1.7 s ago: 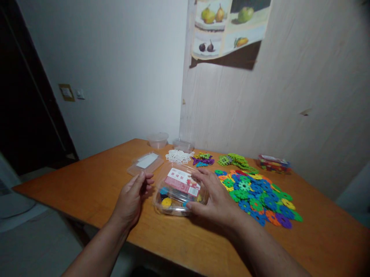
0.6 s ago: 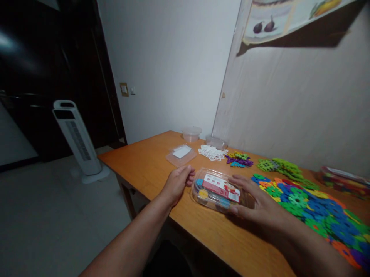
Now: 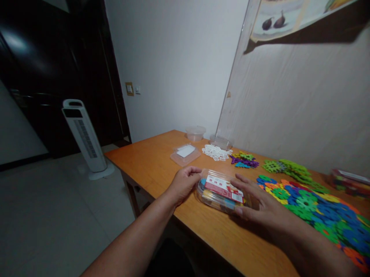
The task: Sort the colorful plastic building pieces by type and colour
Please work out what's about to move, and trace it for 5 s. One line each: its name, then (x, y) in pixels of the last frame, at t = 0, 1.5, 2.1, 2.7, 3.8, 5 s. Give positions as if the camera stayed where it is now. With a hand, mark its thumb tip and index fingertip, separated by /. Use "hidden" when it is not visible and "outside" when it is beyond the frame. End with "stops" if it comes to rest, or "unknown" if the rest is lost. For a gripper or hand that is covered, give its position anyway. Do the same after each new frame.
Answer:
right hand: (236, 208)/(231, 184) (246, 190)/(251, 200) (243, 192)/(252, 203) (242, 195)/(249, 202) (243, 192)/(251, 202) (243, 191)/(246, 199)

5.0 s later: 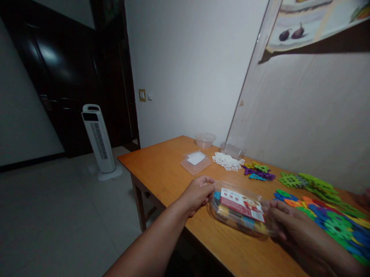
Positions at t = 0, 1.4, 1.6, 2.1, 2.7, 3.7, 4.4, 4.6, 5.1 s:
clear plastic lid with red and white label: (240, 206) (239, 205) (239, 203) (239, 197) (238, 196) (240, 198) (241, 200) stops
clear tub of stacked colorful discs: (239, 219) (238, 217) (239, 214) (240, 205) stops
left hand: (216, 190)/(216, 184) (218, 190)/(216, 182) (219, 189)/(217, 182) (219, 182)/(220, 177) (222, 178)/(220, 177) (219, 182)/(219, 177) (221, 177)/(219, 176) (211, 161)/(204, 159) (202, 173)/(191, 162)
right hand: (262, 207)/(266, 216) (260, 208)/(259, 203) (261, 206)/(262, 204) (262, 200)/(262, 202) (261, 201)/(264, 200) (265, 196)/(262, 203) (265, 199)/(260, 199) (263, 201)/(260, 200) (264, 204)/(258, 200)

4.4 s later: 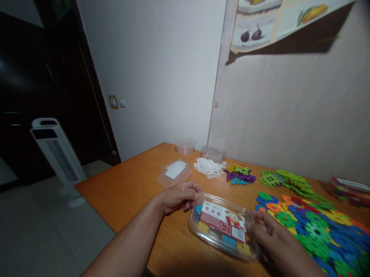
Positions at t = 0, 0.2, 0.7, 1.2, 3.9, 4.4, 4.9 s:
clear plastic lid with red and white label: (223, 222) (224, 222) (224, 222) (224, 222) (248, 196) stops
clear plastic lid with pink and white label: (175, 173) (175, 173) (176, 173) (170, 161) (178, 164) (188, 174) (197, 184)
left hand: (200, 196)/(199, 192) (189, 176)/(183, 173) (182, 188)/(171, 176) (160, 162)/(171, 165) (164, 163)/(180, 167) (175, 168)/(187, 178) (175, 175)/(169, 166)
right hand: (247, 220)/(243, 215) (245, 221)/(243, 215) (247, 224)/(241, 215) (247, 228)/(243, 218) (270, 205)/(273, 215) (266, 204)/(271, 214) (262, 204)/(269, 209)

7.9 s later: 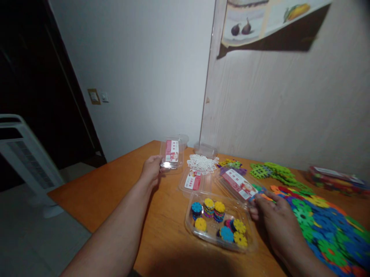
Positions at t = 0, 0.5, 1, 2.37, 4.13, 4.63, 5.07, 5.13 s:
clear plastic lid with red and white label: (238, 185) (236, 186) (236, 187) (236, 188) (234, 187) (231, 188) stops
clear plastic lid with pink and white label: (192, 181) (192, 181) (192, 181) (193, 182) (183, 167) (186, 165) (197, 171) (199, 172)
clear plastic lid with red and white label: (172, 153) (170, 158) hidden (168, 171) stops
right hand: (253, 193)/(260, 192) (250, 194)/(257, 191) (248, 195)/(259, 189) (250, 195)/(258, 192) (251, 194)/(259, 189) (250, 197)/(253, 189) (260, 193)/(257, 191) (261, 193)/(257, 193)

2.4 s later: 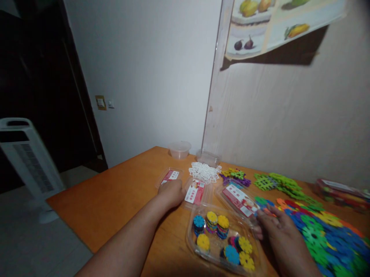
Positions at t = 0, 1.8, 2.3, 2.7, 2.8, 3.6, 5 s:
clear plastic lid with red and white label: (240, 201) (238, 200) (235, 200) stops
clear plastic lid with pink and white label: (195, 192) (185, 176) (188, 174) (199, 181) (202, 183) (224, 228) (225, 233)
left hand: (183, 190)/(180, 192) (176, 169)/(174, 171) (179, 166)/(175, 170) unknown
right hand: (256, 209)/(263, 206) (257, 209)/(264, 202) (256, 212)/(258, 202) (267, 208)/(264, 205) (268, 208)/(264, 207) (255, 221)/(249, 205) (248, 228)/(243, 214)

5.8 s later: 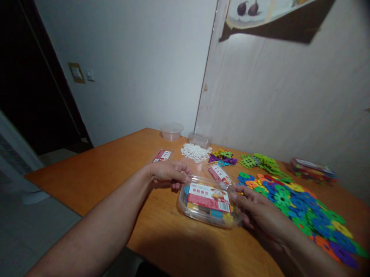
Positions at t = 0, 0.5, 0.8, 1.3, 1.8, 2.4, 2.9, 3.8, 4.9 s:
clear plastic lid with pink and white label: (209, 199) (210, 198) (209, 198) (211, 197) (212, 197) (212, 199) (211, 200) hidden (222, 177)
left hand: (191, 182)/(191, 181) (192, 181)/(190, 179) (191, 181)/(190, 179) (193, 180)/(191, 180) (193, 179)/(191, 178) (192, 183)/(191, 180) (191, 183)/(191, 181) (191, 187)/(191, 174) (192, 187)/(187, 178)
right hand: (231, 193)/(228, 193) (232, 193)/(229, 194) (231, 194)/(229, 195) (232, 191)/(233, 199) (231, 192)/(229, 183) (230, 203)/(230, 184) (230, 200)/(229, 189) unknown

